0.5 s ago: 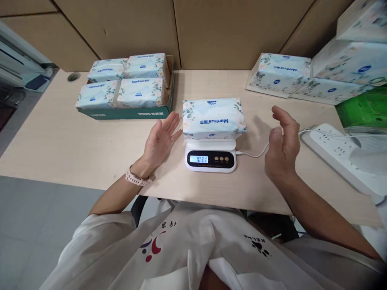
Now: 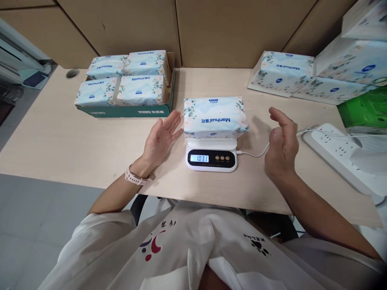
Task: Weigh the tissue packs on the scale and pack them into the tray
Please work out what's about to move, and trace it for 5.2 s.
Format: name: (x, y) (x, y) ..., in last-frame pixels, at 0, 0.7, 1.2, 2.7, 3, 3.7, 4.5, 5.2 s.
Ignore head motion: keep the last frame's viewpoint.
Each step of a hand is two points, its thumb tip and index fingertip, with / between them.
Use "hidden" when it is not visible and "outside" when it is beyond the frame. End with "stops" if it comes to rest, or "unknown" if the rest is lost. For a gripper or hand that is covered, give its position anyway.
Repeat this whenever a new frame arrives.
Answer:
floral Manhua tissue pack: (215, 117) (215, 117) (215, 117) (198, 98) (132, 30) (135, 44) stops
floral Manhua tissue pack: (282, 72) (282, 72) (282, 72) (282, 72) (282, 72) (276, 71) (262, 71) (217, 115)
right hand: (274, 132)/(272, 108) (273, 131)/(268, 109) (271, 132)/(267, 110) (206, 117)/(225, 73) unknown

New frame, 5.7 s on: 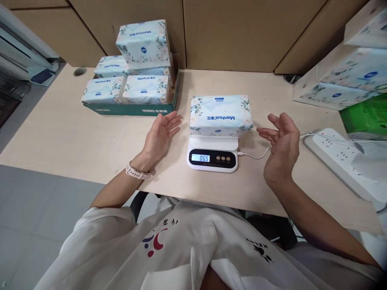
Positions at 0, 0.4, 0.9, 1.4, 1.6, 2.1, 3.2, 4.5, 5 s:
floral Manhua tissue pack: (220, 115) (220, 115) (220, 115) (220, 115) (220, 115) (220, 115) (219, 116) (141, 65) (141, 65)
right hand: (285, 136)/(279, 113) (288, 136)/(275, 116) (285, 136)/(269, 119) (284, 135)/(266, 120) (284, 135)/(266, 121) (278, 136)/(268, 119) (238, 133)/(234, 113) unknown

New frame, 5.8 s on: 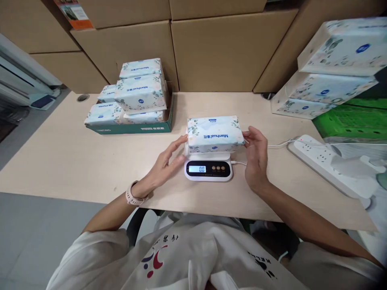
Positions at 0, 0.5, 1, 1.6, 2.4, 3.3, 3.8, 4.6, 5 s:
floral Manhua tissue pack: (215, 135) (216, 133) (216, 133) (216, 133) (216, 133) (216, 133) (209, 134) (65, 73) (102, 80)
left hand: (185, 156)/(189, 138) (162, 129)/(174, 131) (160, 130)/(171, 132) (159, 131)/(169, 133) (160, 130)/(170, 133) (165, 137)/(180, 130) (195, 162)/(184, 121) (37, 74)/(42, 70) unknown
right hand: (246, 147)/(247, 129) (270, 140)/(260, 129) (267, 140)/(255, 130) (266, 141)/(253, 131) (268, 141)/(252, 132) (258, 146)/(246, 129) (229, 148)/(222, 140) (85, 143)/(75, 110) (252, 75)/(262, 36)

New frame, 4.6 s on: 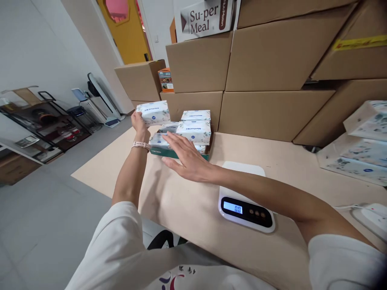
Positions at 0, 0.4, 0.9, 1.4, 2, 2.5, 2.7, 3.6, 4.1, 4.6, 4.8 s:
floral Manhua tissue pack: (153, 113) (170, 117) stops
floral Manhua tissue pack: (369, 121) (369, 121) (369, 121) outside (251, 173) stops
right hand: (163, 159)/(161, 137) (303, 136)/(311, 113) unknown

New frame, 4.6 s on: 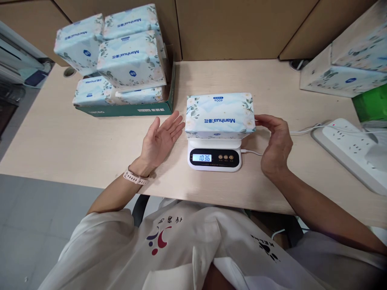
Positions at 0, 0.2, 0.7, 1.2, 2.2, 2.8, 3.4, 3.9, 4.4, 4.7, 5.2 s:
floral Manhua tissue pack: (220, 115) (220, 115) (220, 115) (219, 120) (71, 73) stops
floral Manhua tissue pack: (362, 37) (362, 37) (362, 37) (362, 37) (362, 37) (362, 37) outside (218, 117) (221, 115) stops
left hand: (159, 112)/(183, 111) (159, 112)/(183, 111) (161, 114)/(186, 112) (175, 126)/(195, 110) (30, 72)/(39, 69) outside outside (182, 147)/(193, 116) (164, 116)/(177, 119) (163, 114)/(177, 118) (161, 111)/(177, 119)
right hand: (280, 129)/(257, 118) (280, 130)/(257, 118) (281, 131)/(257, 118) (253, 137)/(244, 117) (219, 92)/(232, 36) unknown

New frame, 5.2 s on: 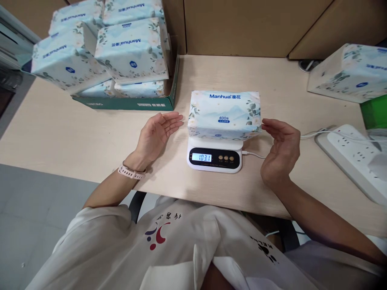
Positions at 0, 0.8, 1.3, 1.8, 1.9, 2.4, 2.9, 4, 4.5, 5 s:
floral Manhua tissue pack: (224, 114) (224, 114) (224, 114) (224, 114) (224, 114) (224, 114) (224, 114) (223, 118) outside outside
left hand: (162, 107)/(178, 115) (159, 105)/(176, 115) (159, 105)/(175, 116) (159, 105)/(175, 116) (159, 105)/(175, 116) (160, 106)/(175, 116) (160, 106)/(176, 116) (182, 119)/(200, 103) outside unknown
right hand: (287, 140)/(269, 123) (289, 140)/(264, 131) (289, 140)/(264, 132) (290, 140)/(264, 132) (290, 140)/(264, 132) (288, 140)/(263, 133) (284, 139)/(268, 121) (243, 136)/(246, 109) (102, 69)/outside unknown

